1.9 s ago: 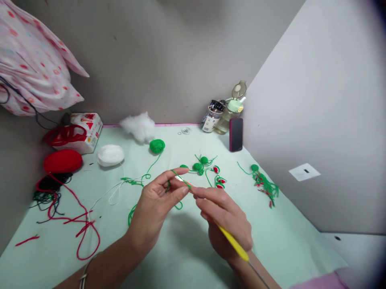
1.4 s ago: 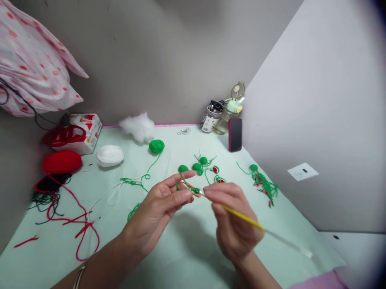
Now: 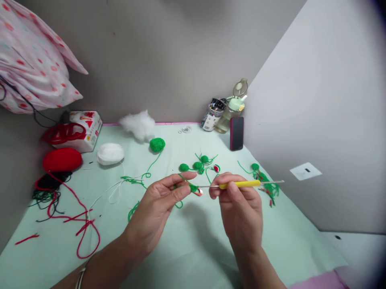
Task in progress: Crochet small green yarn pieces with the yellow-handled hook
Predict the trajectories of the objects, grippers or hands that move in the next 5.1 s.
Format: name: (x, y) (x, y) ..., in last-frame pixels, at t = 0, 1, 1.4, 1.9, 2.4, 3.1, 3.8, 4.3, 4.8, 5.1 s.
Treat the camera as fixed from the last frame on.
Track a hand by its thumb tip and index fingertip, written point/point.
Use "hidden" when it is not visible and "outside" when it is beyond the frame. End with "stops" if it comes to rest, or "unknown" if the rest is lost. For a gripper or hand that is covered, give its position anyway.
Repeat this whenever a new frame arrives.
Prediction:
yellow-handled crochet hook: (238, 185) (237, 184) (242, 197) (240, 183) (251, 220) (245, 199) (242, 203) (237, 210) (236, 183) (236, 181)
small green crochet piece with working yarn: (194, 189) (196, 193) (204, 191) (201, 194) (198, 194) (199, 190) (194, 189) (196, 190) (199, 191) (199, 193)
left hand: (195, 183)/(196, 174) (198, 187)/(195, 171) (200, 189)/(198, 171) (197, 189)/(198, 174) (194, 189)/(193, 174) (196, 186)/(195, 170) (189, 186)/(187, 169) (191, 189)/(187, 167) (192, 186)/(188, 165) (193, 187)/(190, 169)
right hand: (229, 183)/(218, 186) (221, 185)/(211, 185) (217, 189)/(210, 186) (229, 182)/(216, 185) (219, 208)/(206, 201) (221, 192)/(211, 188) (218, 195)/(207, 190) (212, 196)/(201, 192) (228, 181)/(215, 185) (227, 180)/(215, 186)

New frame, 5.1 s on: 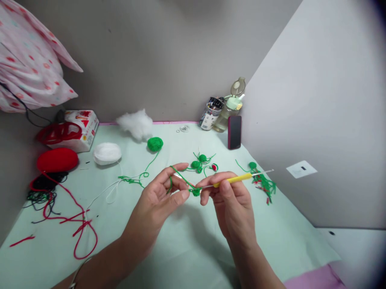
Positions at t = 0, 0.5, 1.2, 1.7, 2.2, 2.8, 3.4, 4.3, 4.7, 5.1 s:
yellow-handled crochet hook: (232, 180) (239, 186) (228, 239) (243, 194) (235, 191) (247, 201) (221, 225) (229, 189) (235, 190) (243, 188)
left hand: (190, 186)/(187, 168) (189, 187)/(187, 171) (195, 188)/(193, 169) (193, 187)/(190, 169) (197, 193)/(197, 177) (194, 186)/(195, 173) (197, 188)/(195, 172) (194, 188)/(193, 172) (196, 188)/(198, 181) (193, 188)/(194, 185)
right hand: (224, 179)/(212, 185) (223, 185)/(211, 187) (203, 204)/(194, 199) (223, 191)/(213, 190) (217, 188)/(208, 189) (221, 193)/(212, 190) (200, 199)/(191, 192) (211, 189)/(206, 186) (214, 184)/(208, 183) (224, 184)/(213, 187)

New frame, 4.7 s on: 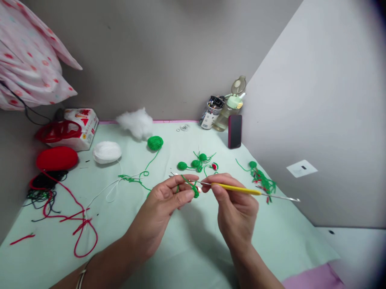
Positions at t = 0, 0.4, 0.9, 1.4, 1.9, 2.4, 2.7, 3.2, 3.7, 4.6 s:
yellow-handled crochet hook: (235, 189) (244, 186) (246, 198) (240, 219) (237, 180) (246, 191) (248, 213) (247, 215) (241, 195) (237, 193)
left hand: (196, 187)/(198, 180) (193, 187)/(194, 184) (194, 188)/(193, 185) (201, 194)/(198, 173) (196, 187)/(197, 174) (195, 187)/(196, 175) (193, 187)/(193, 176) (195, 186)/(196, 173) (196, 191)/(197, 178) (198, 191)/(196, 174)
right hand: (214, 183)/(208, 182) (224, 183)/(214, 185) (219, 188)/(209, 189) (207, 194)/(201, 191) (225, 179)/(214, 185) (223, 189)/(212, 191) (214, 201)/(201, 200) (212, 199)/(202, 195) (214, 190)/(203, 190) (212, 189)/(204, 188)

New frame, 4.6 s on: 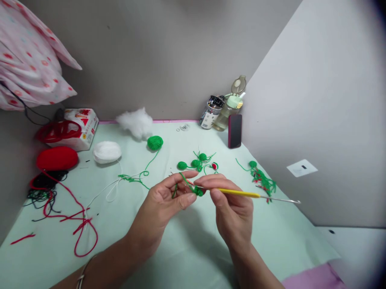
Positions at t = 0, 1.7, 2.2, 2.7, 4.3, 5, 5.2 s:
yellow-handled crochet hook: (237, 193) hidden hidden (215, 209) (246, 200) (221, 178) (222, 177)
small green crochet piece with working yarn: (198, 191) (198, 212) (191, 217) (184, 222) (214, 222) (195, 194) (196, 196)
left hand: (198, 191)/(196, 174) (203, 244)/(187, 181) (186, 224)/(181, 180) (188, 250)/(180, 193) (225, 255)/(204, 190) (191, 194)/(188, 171) (190, 194)/(188, 174)

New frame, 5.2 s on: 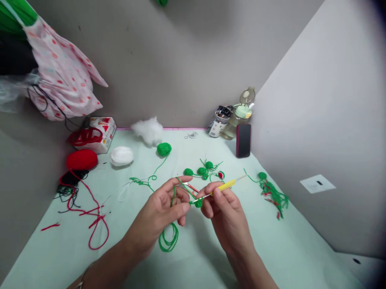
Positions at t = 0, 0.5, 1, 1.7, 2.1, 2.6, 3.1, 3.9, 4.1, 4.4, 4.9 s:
yellow-handled crochet hook: (224, 187) (236, 195) (244, 215) (262, 242) hidden hidden hidden outside outside outside outside
small green crochet piece with working yarn: (198, 203) (200, 208) (198, 211) (202, 224) outside hidden outside outside outside outside outside
left hand: (193, 200)/(193, 181) (195, 206)/(193, 183) (192, 205)/(190, 184) (197, 216)/(193, 191) outside/(208, 242) unknown
right hand: (214, 186)/(208, 194) (220, 196)/(210, 203) (217, 210)/(206, 212) (223, 227)/(214, 233) outside unknown

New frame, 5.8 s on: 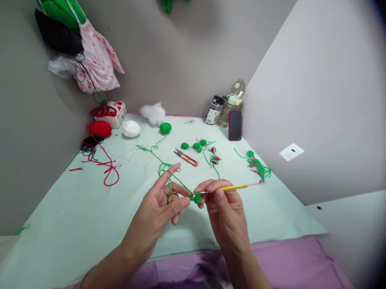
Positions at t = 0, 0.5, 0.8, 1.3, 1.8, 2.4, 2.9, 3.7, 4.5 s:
yellow-handled crochet hook: (232, 188) (229, 183) (231, 184) (244, 212) (235, 239) (237, 202) (236, 208) (241, 196) (239, 194)
small green crochet piece with working yarn: (197, 198) (198, 200) (197, 202) (193, 200) (195, 198) (196, 197) (203, 204) (194, 195) (198, 197)
left hand: (193, 191)/(178, 164) (195, 197)/(181, 166) (194, 199)/(182, 169) (191, 196)/(180, 168) (195, 193)/(191, 175) (196, 191)/(192, 178) (206, 200)/(197, 180) (195, 190)/(191, 177) (196, 192)/(192, 178)
right hand: (218, 188)/(208, 194) (219, 184)/(209, 192) (219, 184)/(209, 194) (214, 203)/(201, 204) (205, 209)/(195, 204) (211, 195)/(202, 197) (206, 202)/(197, 197) (219, 192)/(211, 194) (220, 192)/(211, 194)

